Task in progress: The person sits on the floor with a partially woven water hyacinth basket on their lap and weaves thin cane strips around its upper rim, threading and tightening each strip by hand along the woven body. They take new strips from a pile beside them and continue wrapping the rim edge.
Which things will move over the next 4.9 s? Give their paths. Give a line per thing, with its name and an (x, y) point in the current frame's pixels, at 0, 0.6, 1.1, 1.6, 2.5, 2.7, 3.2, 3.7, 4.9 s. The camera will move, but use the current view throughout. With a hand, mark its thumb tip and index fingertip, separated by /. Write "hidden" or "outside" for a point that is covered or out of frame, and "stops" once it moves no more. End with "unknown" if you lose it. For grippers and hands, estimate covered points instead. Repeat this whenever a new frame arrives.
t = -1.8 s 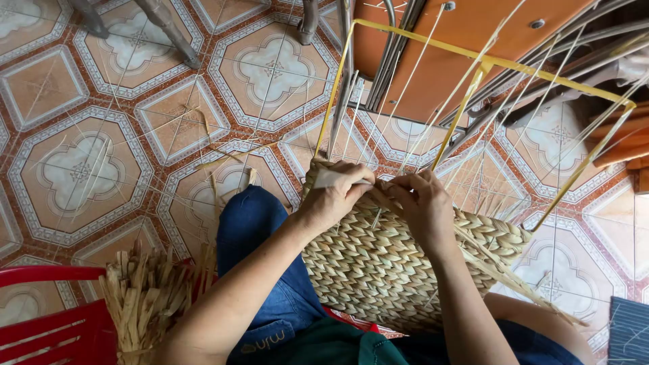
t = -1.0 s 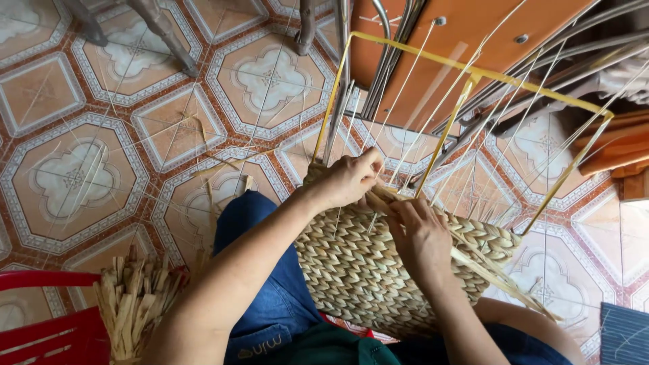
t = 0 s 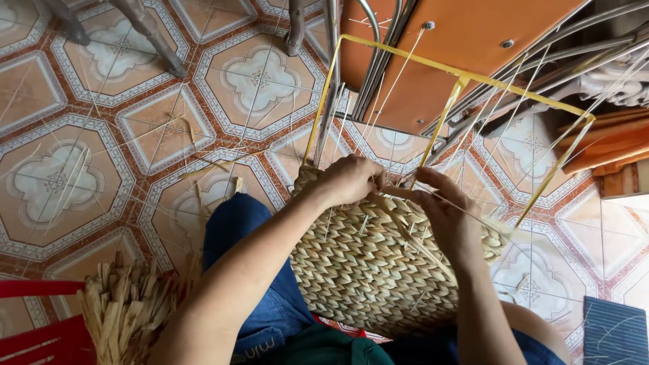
woven basket with yellow frame: (383, 246) (380, 244) (383, 247) (382, 245) (379, 246) (380, 248) (380, 248) (378, 250) (372, 229)
long tapered hyacinth strip: (467, 215) (487, 243) (492, 254) (482, 250) (477, 281) (443, 248) (497, 253) (435, 183) (398, 133)
tan hyacinth strip: (411, 238) (451, 266) (473, 255) (450, 257) (401, 206) (496, 236) (485, 278) (506, 263) (407, 215)
left hand: (374, 188)/(377, 188) (381, 176)/(380, 173) (384, 184)/(391, 189) (382, 186)/(386, 191) (386, 184)/(389, 188) (397, 191)/(403, 187) (396, 178)/(395, 171) (405, 189)/(393, 191) (390, 209)/(390, 208)
right hand: (417, 193)/(421, 173) (383, 214)/(397, 203) (389, 198)/(389, 189) (389, 208)/(389, 196) (406, 196)/(403, 191) (416, 205)/(426, 201) (400, 212)/(415, 209) (438, 196)/(446, 201) (412, 207)/(411, 204)

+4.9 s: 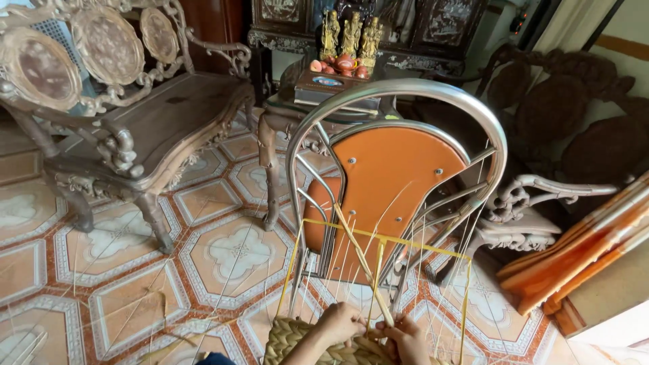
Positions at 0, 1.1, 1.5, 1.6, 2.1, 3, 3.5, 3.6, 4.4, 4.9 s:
woven basket with yellow frame: (350, 353) outside outside outside outside outside outside outside outside outside
long tapered hyacinth strip: (362, 259) (419, 336) (467, 351) (469, 351) (476, 302) (428, 338) (476, 344) (431, 300) (431, 339) (460, 360)
tan hyacinth strip: (380, 335) (397, 344) (399, 349) (409, 345) outside outside (405, 339) (399, 339) (417, 364) (407, 353)
left hand: (362, 327)/(363, 327) (351, 302)/(356, 297) (359, 321)/(382, 314) (360, 323)/(378, 316) (374, 314)/(375, 310) (384, 308)/(385, 310) (393, 321)/(386, 322) (385, 319)/(381, 319) (396, 320)/(402, 317) (388, 316)/(392, 296)
right hand: (385, 328)/(384, 325) (461, 347)/(458, 343) outside/(417, 363) (426, 359)/(429, 352) (387, 317)/(393, 304) (416, 336)/(431, 342) (406, 318)/(406, 311) (403, 325)/(401, 320) (424, 336)/(432, 334) (408, 361)/(413, 357)

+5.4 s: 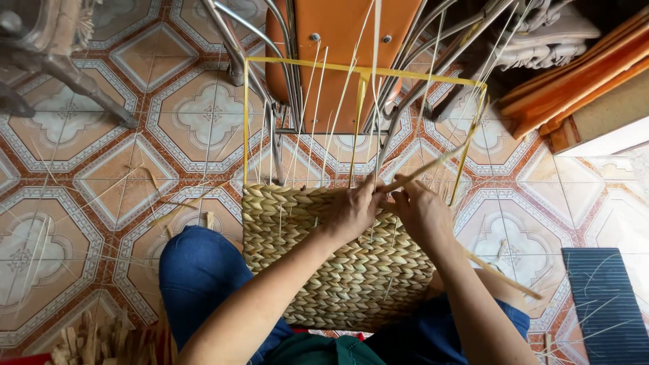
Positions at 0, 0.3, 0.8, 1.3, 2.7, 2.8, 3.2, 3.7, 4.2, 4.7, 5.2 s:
long tapered hyacinth strip: (431, 165) (432, 181) (415, 206) (426, 207) (423, 203) (420, 202) (453, 207) (444, 163) (429, 202) (433, 202) (436, 190)
tan hyacinth strip: (482, 265) (512, 194) (430, 238) (502, 225) (413, 223) (408, 215) (417, 216) (489, 195) (415, 212) (423, 210) (429, 206)
left hand: (381, 190)/(378, 185) (388, 184)/(389, 180) (387, 187)/(391, 187) (400, 204)/(399, 180) (398, 195)/(402, 195) (397, 187)/(400, 189) (393, 190)/(396, 163) (401, 187)/(397, 183) (395, 192)/(400, 195) (397, 177)/(397, 172) (422, 196)/(413, 197)
right hand: (391, 195)/(398, 183) (400, 201)/(405, 196) (423, 209)/(434, 210) (426, 212)/(429, 206) (433, 205)/(442, 207) (431, 206)/(445, 210) (426, 227)/(427, 219) (421, 182)/(421, 170) (441, 196)/(446, 176) (446, 209)/(452, 206) (449, 195)/(454, 187)

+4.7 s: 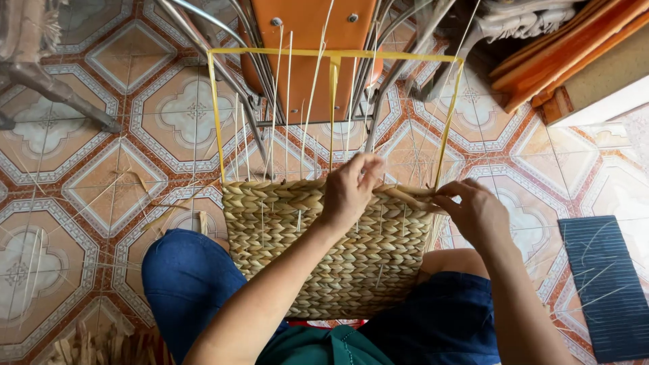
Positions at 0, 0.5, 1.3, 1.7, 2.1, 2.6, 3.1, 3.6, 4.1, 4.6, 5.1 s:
long tapered hyacinth strip: (421, 194) (422, 181) (447, 222) (440, 215) (448, 192) (437, 206) (446, 220) (438, 210) (434, 172) (469, 158) (478, 193)
tan hyacinth strip: (411, 202) (418, 197) (432, 193) (429, 195) (434, 202) (467, 152) (442, 194) (450, 197) (429, 191) (447, 209) (461, 222)
left hand: (384, 170)/(384, 165) (410, 188)/(402, 189) (408, 188)/(417, 182) (397, 175)/(392, 169) (426, 189)/(425, 189) (417, 183)/(414, 178) (427, 187)/(428, 186) (417, 184)/(424, 155) (428, 185)/(425, 178) (423, 173)/(423, 180) (442, 194)/(435, 180)
right hand: (435, 199)/(441, 197) (433, 186)/(437, 177) (437, 197)/(447, 189) (450, 196)/(457, 195) (458, 191)/(460, 186) (447, 174)/(440, 176) (448, 197)/(454, 193) (445, 224)/(448, 218) (427, 178)/(424, 170) (449, 162)/(437, 163) (462, 189)/(457, 188)

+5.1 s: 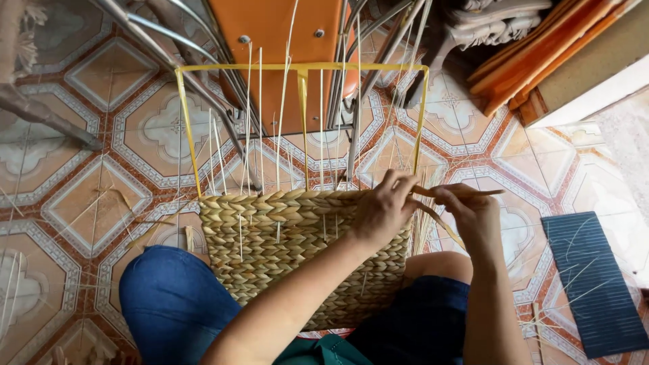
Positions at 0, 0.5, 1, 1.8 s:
long tapered hyacinth strip: (456, 194) (416, 193) (374, 164) (384, 215)
tan hyacinth strip: (441, 223) (488, 205) (425, 201) (408, 188)
left hand: (421, 196)/(414, 182) (410, 178)/(409, 186) (410, 182)/(406, 175) (386, 221)/(391, 215)
right hand: (441, 190)/(436, 189) (428, 189)/(429, 186) (419, 190)/(411, 181) (412, 189)/(407, 173)

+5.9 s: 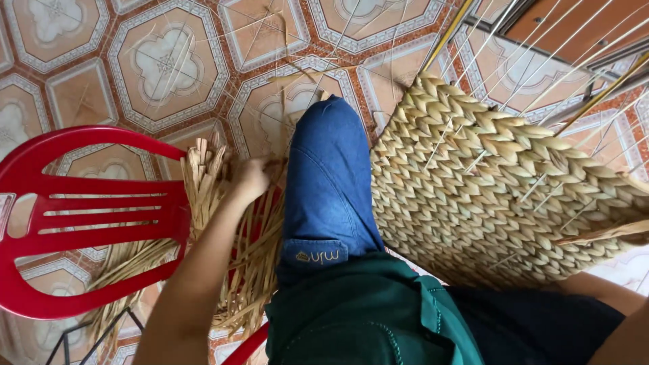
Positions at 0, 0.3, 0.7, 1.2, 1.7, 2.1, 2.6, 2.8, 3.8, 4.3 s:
woven basket with yellow frame: hidden hidden (492, 195) (474, 206) (479, 208) (479, 206) (476, 206) (471, 205) (472, 201) (477, 205)
tan hyacinth strip: hidden hidden (594, 228) (578, 233) (561, 233) (568, 231) (625, 201) (625, 188) (603, 194) (623, 193)
flat olive-brown hyacinth strip: hidden hidden (242, 202) (358, 61) (462, 158) (459, 152) (461, 157) (442, 151) (451, 165) (458, 166)
left hand: (274, 168)/(279, 165) (277, 159)/(270, 162) (251, 127)/(257, 118) (372, 14)/outside outside (643, 196)/(642, 191) (613, 221)/(636, 191) (587, 188)/(583, 192) (625, 178)/(633, 159) (623, 203)/(608, 179)

